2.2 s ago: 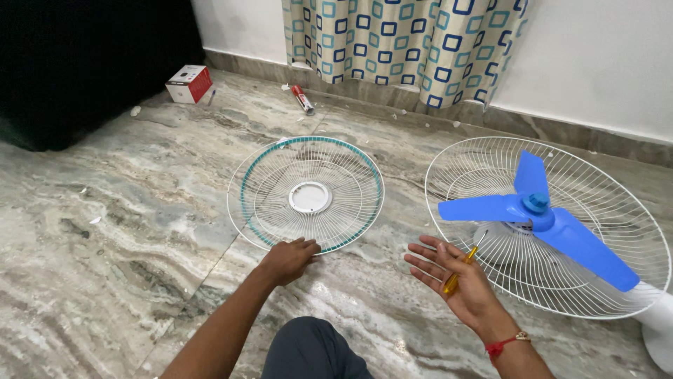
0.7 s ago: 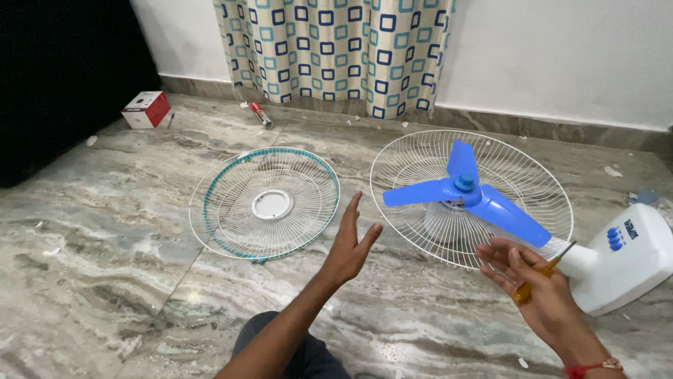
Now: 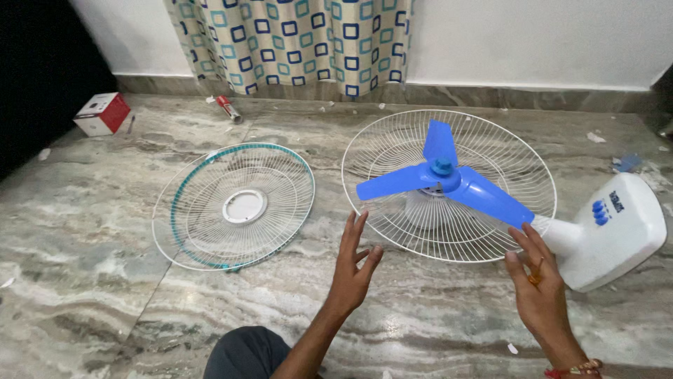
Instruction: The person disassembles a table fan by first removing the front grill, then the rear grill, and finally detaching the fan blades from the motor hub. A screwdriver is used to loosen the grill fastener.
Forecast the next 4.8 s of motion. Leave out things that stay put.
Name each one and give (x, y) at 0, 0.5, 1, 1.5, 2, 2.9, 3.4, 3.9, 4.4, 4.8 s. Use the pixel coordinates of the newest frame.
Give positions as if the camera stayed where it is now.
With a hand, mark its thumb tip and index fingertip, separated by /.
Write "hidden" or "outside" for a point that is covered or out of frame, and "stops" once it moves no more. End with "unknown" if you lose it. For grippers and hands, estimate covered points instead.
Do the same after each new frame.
yellow-handled screwdriver: (537, 271) (568, 257) (535, 259) (538, 254) (544, 266) (564, 299) (589, 347) stops
white table fan with blue blades: (461, 196) (461, 196) (457, 201) (457, 198) (459, 204) (455, 216) (450, 214) (448, 213) (445, 217) (435, 227)
left hand: (381, 249)/(365, 212) (378, 243)/(364, 210) (378, 248)/(363, 220) (382, 254)/(360, 217) (369, 247)/(350, 215) (357, 241)/(337, 214) (355, 239)/(336, 213) (355, 237)/(337, 212) (352, 250)/(334, 215) (339, 261)/(324, 231)
right hand: (510, 253)/(510, 232) (543, 241)/(554, 223) (503, 252)/(495, 250) (506, 247)/(503, 252) (511, 268)/(509, 269) (529, 307)/(528, 295) (582, 351)/(597, 359) (594, 282)/(638, 275) (604, 268)/(614, 267) (595, 277)/(601, 270)

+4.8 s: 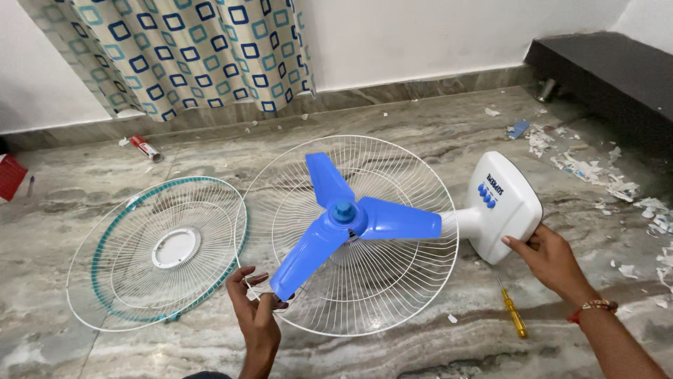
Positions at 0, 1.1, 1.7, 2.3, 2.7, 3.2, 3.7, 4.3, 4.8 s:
left hand: (269, 292)/(249, 265) (311, 234)/(279, 206) (345, 220)/(338, 197) (320, 234)/(331, 202) (324, 225)/(324, 204) (327, 226)/(332, 208) (347, 226)/(341, 205) (334, 217)/(325, 192) (349, 227)/(338, 206)
right hand: (508, 241)/(513, 233) (435, 239)/(451, 191) (437, 246)/(441, 201) (440, 239)/(438, 212) stops

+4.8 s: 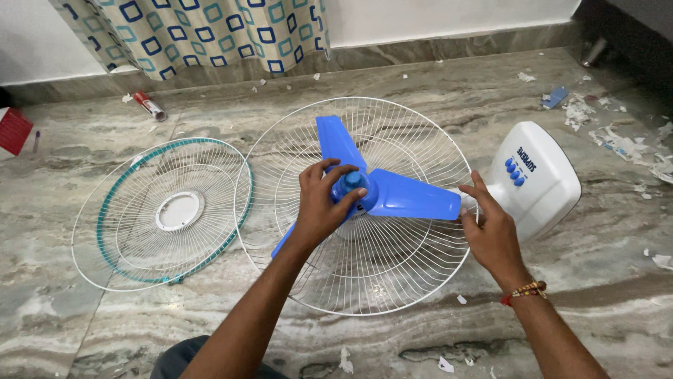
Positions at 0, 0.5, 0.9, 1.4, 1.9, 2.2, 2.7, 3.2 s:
left hand: (364, 194)/(354, 171) (367, 196)/(358, 166) (356, 186)/(344, 173) (341, 179)/(358, 168) (358, 182)/(343, 168) (358, 182)/(345, 170) (344, 179)/(358, 165) (353, 178)/(347, 169)

